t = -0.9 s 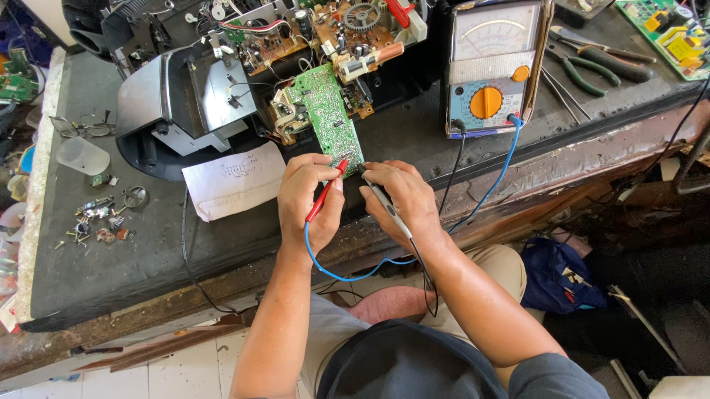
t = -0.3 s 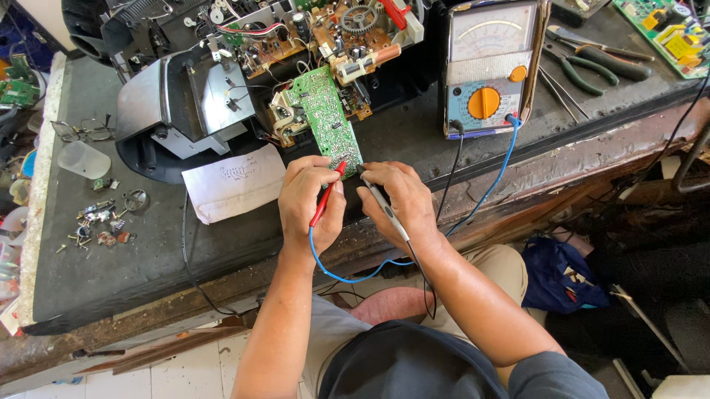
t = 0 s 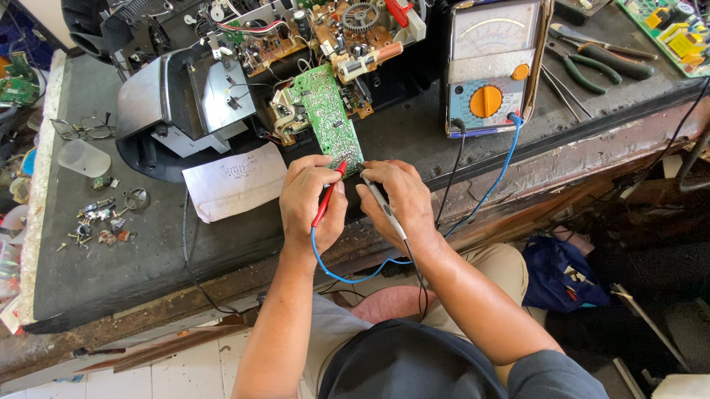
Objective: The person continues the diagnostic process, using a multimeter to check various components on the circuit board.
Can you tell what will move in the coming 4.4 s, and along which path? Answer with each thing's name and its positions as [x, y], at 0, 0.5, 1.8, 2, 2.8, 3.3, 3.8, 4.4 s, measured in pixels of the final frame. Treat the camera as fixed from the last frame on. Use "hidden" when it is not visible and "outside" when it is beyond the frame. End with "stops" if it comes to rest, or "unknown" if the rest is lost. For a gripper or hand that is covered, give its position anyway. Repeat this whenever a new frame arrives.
red multimeter probe with blue lead: [327, 197] [327, 198] [326, 198] [324, 197] [315, 195] stops

